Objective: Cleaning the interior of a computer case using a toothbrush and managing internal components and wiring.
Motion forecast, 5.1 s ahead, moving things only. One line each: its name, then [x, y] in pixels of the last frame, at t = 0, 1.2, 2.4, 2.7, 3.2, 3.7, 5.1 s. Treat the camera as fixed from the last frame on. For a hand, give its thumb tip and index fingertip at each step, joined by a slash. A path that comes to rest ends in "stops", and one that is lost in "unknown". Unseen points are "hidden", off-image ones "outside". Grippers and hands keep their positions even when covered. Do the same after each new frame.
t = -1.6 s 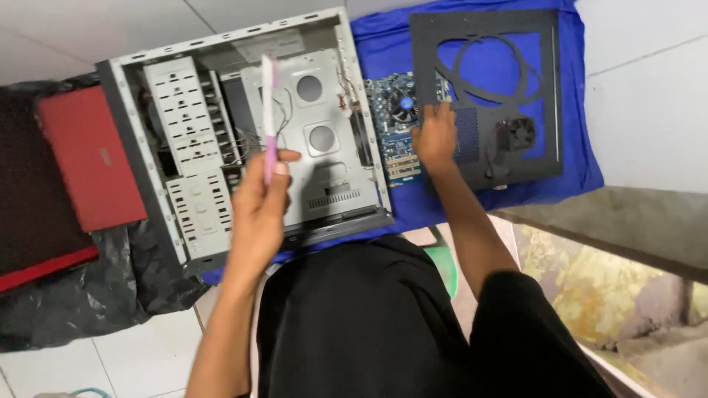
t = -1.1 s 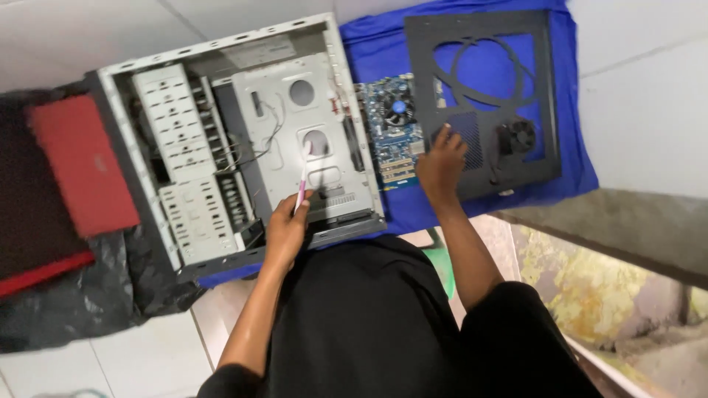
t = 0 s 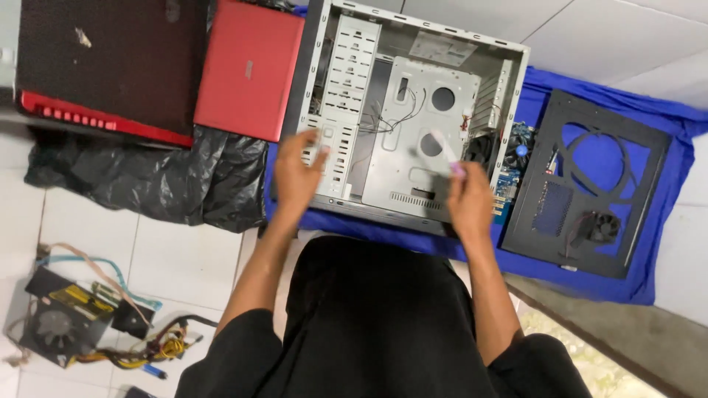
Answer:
pink and white toothbrush: [450, 158] [497, 180] [368, 165] [372, 152] [354, 166] [440, 157] [421, 156]
left hand: [331, 153]/[321, 134] [314, 146]/[289, 103] [306, 129]/[289, 99] [303, 129]/[287, 101] [292, 135]/[291, 122] [293, 151]/[285, 138] [303, 144]/[290, 126]
right hand: [454, 175]/[458, 169] [491, 197]/[498, 191] [384, 171]/[366, 164] [387, 161]/[370, 155] [378, 170]/[353, 166] [445, 189]/[445, 164] [424, 186]/[426, 158]

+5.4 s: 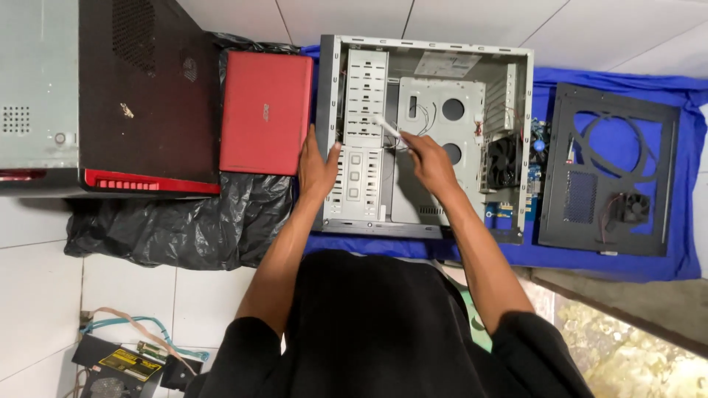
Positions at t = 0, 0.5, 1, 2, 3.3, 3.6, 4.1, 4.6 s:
pink and white toothbrush: [396, 135] [405, 103] [389, 63] [389, 142] [369, 163] [370, 182] [410, 211] [552, 195]
open computer case: [423, 138] [427, 139] [429, 144] [427, 138] [429, 127] [433, 128] [427, 140] [420, 136]
left hand: [335, 145]/[312, 129] [336, 128]/[317, 108] [339, 122]/[320, 106] [336, 133]/[318, 113] [334, 203]/[323, 189] [335, 204]/[324, 189] [340, 204]/[318, 178] [356, 198]/[328, 169]
right hand: [412, 154]/[399, 138] [415, 130]/[401, 116] [403, 91]/[389, 77] [412, 156]/[399, 143] [382, 170]/[363, 172] [384, 181]/[368, 178] [424, 215]/[406, 212] [553, 218]/[554, 199]

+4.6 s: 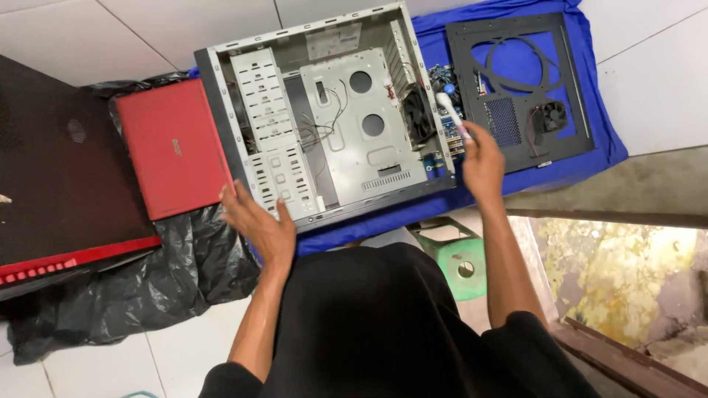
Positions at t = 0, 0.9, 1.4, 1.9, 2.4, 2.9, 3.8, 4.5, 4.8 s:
pink and white toothbrush: [458, 123] [460, 121] [452, 119] [448, 146] [451, 149] [413, 180] [292, 122] [282, 63] [291, 99]
open computer case: [325, 116] [329, 119] [329, 119] [333, 121] [341, 130] [328, 125] stops
left hand: [283, 198]/[240, 181] [407, 128]/[389, 116] [412, 128]/[403, 116] [444, 150]/[430, 130] [344, 188]/[339, 172] [265, 206]/[235, 194] [255, 187]/[219, 170] stops
right hand: [467, 143]/[461, 126] [454, 145]/[448, 140] [459, 134]/[447, 131] [454, 144]/[444, 132] [456, 142]/[443, 135] [418, 165]/[408, 179] [313, 121]/[293, 120] [298, 73]/[281, 67] [303, 99]/[290, 96]

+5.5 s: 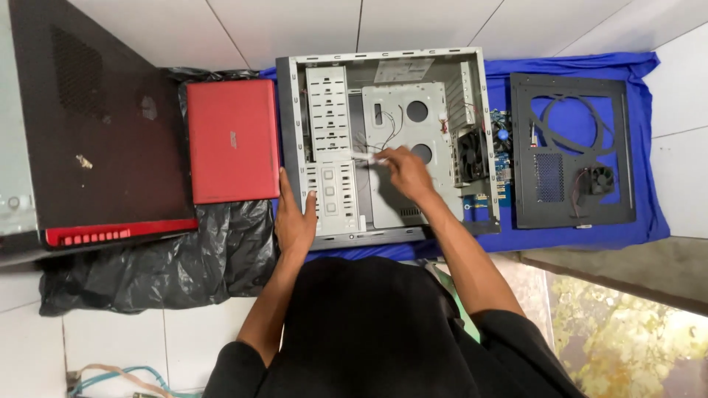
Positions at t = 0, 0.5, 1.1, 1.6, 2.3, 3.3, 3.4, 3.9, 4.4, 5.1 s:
pink and white toothbrush: [376, 158] [373, 178] [485, 194] [517, 179] [586, 77] [491, 161] [485, 171] [487, 180] [475, 149] [474, 142]
open computer case: [385, 149] [388, 145] [388, 148] [401, 150] [429, 169] [406, 172] [404, 183] [396, 181] [391, 144] [381, 142]
bundle of thin case wires: [376, 142] [376, 142] [376, 142] [376, 142] [376, 142] [376, 142] [376, 142] [376, 142] [376, 142] [389, 128]
left hand: [310, 194]/[280, 169] [310, 191]/[281, 168] [330, 256]/[299, 214] [327, 249]/[296, 210] [301, 174]/[288, 177] [273, 232]/[292, 231] [278, 233]/[293, 237] [307, 229]/[292, 246] [308, 194]/[293, 209] [370, 146]/[366, 127]
right hand: [390, 164]/[375, 158] [393, 191]/[378, 187] [472, 209]/[501, 196] [518, 192]/[521, 187] [585, 112]/[596, 123] [501, 174]/[520, 183] [497, 180]/[516, 190] [496, 183]/[506, 182] [483, 149]/[492, 150] [474, 152]/[487, 146]

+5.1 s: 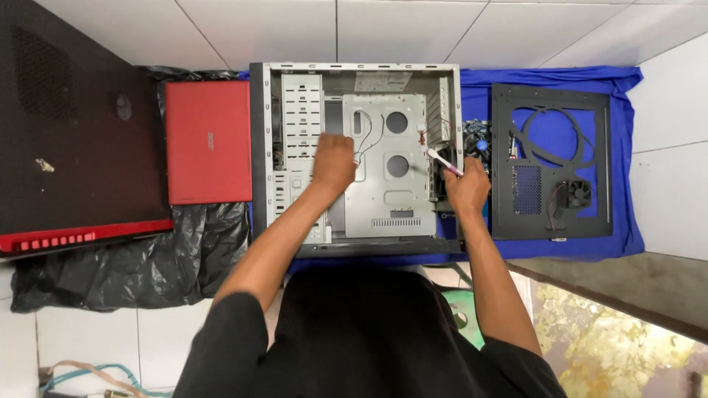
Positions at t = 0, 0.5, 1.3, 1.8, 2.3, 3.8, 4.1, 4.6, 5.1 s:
pink and white toothbrush: [448, 165] [449, 168] [453, 167] [450, 170] [453, 169] [361, 178] [358, 171] [356, 169] [337, 189]
open computer case: [356, 160] [358, 164] [357, 161] [352, 159] [351, 161] [363, 156] [363, 156] [363, 156] [369, 153]
bundle of thin case wires: [361, 149] [380, 138] [367, 148] [366, 148] [369, 139] [364, 162] [368, 157] [353, 161] [348, 175]
left hand: [343, 165]/[339, 146] [375, 155]/[381, 123] [364, 163]/[353, 125] [338, 166]/[337, 167] [357, 175]/[349, 168] [340, 169]/[340, 177] [351, 176]/[352, 175] [342, 184]/[345, 178] [276, 228]/[274, 218]
right hand: [447, 174]/[461, 169] [447, 176]/[463, 170] [449, 173]/[463, 169] [448, 177]/[462, 172] [448, 175]/[462, 174] [351, 193]/[349, 195] [346, 197]/[347, 191] [339, 191]/[339, 190] [332, 210]/[330, 205]

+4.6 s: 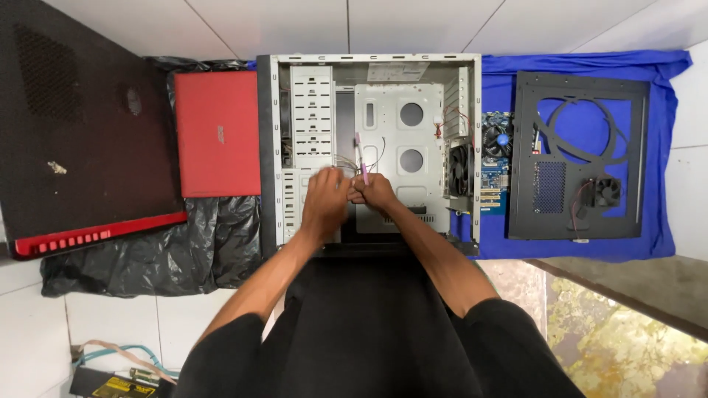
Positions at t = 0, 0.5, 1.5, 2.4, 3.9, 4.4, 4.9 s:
pink and white toothbrush: [363, 165] [344, 183] [373, 170] [259, 162] [257, 162] [260, 159] [262, 158]
left hand: [346, 186]/[349, 179] [276, 232]/[274, 222] [309, 205]/[313, 201] [261, 187]/[257, 190] [260, 182]/[258, 187] stops
right hand: [345, 187]/[345, 186] [338, 204]/[336, 199] [363, 177]/[354, 182] [331, 202]/[340, 209] [329, 211]/[346, 215] [332, 207]/[342, 215] [341, 226]/[334, 214]

